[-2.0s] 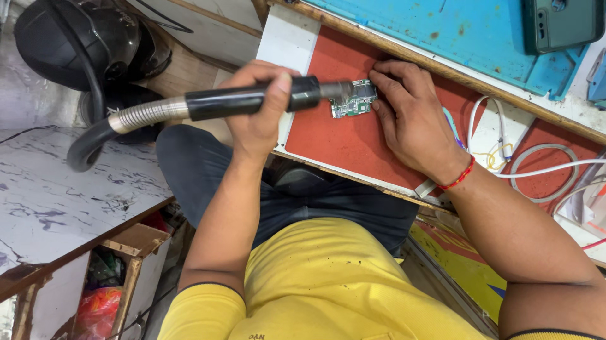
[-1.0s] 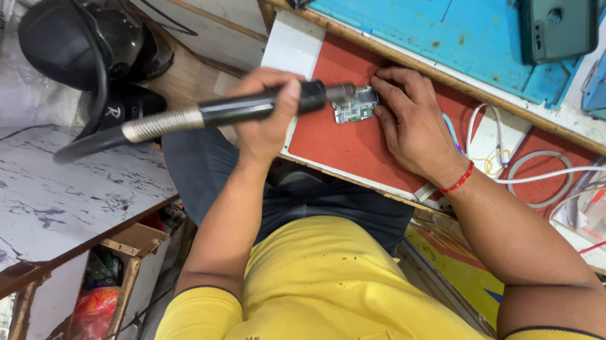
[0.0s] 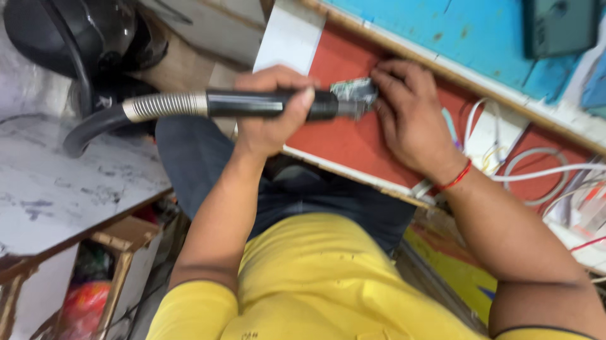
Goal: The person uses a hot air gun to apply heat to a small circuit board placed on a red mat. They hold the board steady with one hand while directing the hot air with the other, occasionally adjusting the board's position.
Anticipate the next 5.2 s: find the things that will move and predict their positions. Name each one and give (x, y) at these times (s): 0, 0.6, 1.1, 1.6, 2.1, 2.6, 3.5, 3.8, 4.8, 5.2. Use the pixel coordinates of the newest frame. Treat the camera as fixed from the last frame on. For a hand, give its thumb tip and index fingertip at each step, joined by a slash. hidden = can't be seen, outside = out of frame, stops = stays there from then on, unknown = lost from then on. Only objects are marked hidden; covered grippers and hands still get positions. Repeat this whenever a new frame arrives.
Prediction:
black hot air gun: (248, 104) (233, 95) (242, 104) (242, 108) (234, 101) (243, 108) (242, 113) (241, 106) (242, 115) (243, 110)
right hand: (377, 104)/(374, 71) (376, 105)/(373, 73) (375, 104)/(372, 74) (378, 104)/(373, 72) (378, 109)/(374, 75) (378, 109)/(374, 77) (379, 109)/(380, 80) (380, 112)/(382, 88) stops

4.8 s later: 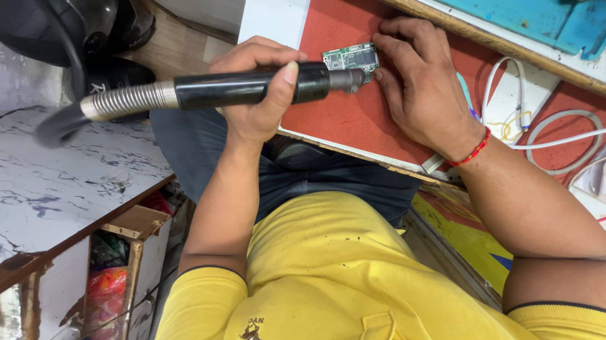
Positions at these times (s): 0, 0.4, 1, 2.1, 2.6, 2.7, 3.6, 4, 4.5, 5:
black hot air gun: (223, 89) (225, 83) (220, 76) (232, 80) (226, 87) (215, 79) (229, 84) (227, 80) (233, 87) (230, 80)
left hand: (290, 60)/(290, 54) (290, 57)/(289, 57) (284, 51)/(286, 48) (289, 51)/(287, 47) (286, 54)/(284, 47) (276, 46)/(277, 43) (288, 56)/(287, 52) (289, 53)/(287, 47) (298, 60)/(294, 53) (294, 58)/(292, 49)

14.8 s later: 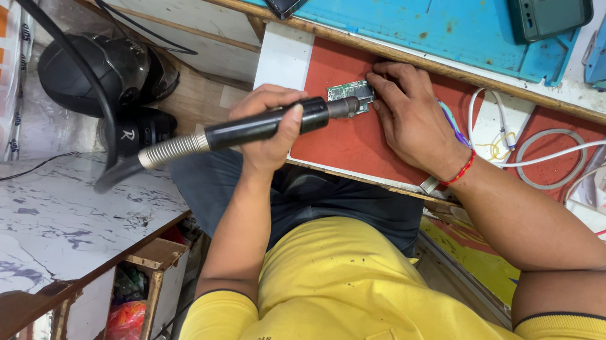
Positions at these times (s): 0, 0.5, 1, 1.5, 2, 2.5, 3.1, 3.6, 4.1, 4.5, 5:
black hot air gun: (246, 129) (245, 120) (239, 120) (247, 127) (243, 123) (236, 120) (242, 128) (238, 121) (248, 129) stops

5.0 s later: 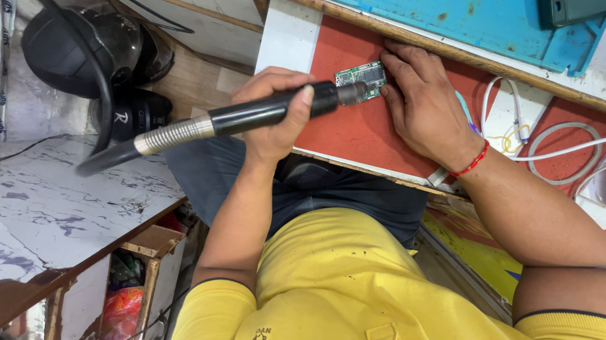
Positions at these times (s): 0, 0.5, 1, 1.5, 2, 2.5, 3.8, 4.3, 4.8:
black hot air gun: (250, 114) (240, 108) (244, 103) (252, 113) (255, 113) (241, 110) (246, 118) (237, 111) (237, 108)
left hand: (307, 86)/(302, 78) (302, 83)/(297, 76) (302, 79)/(299, 68) (306, 84)/(301, 76) (312, 88)/(306, 76) (298, 80)/(294, 71) (303, 89)/(298, 79) (294, 81)/(288, 76) (295, 82)/(292, 73)

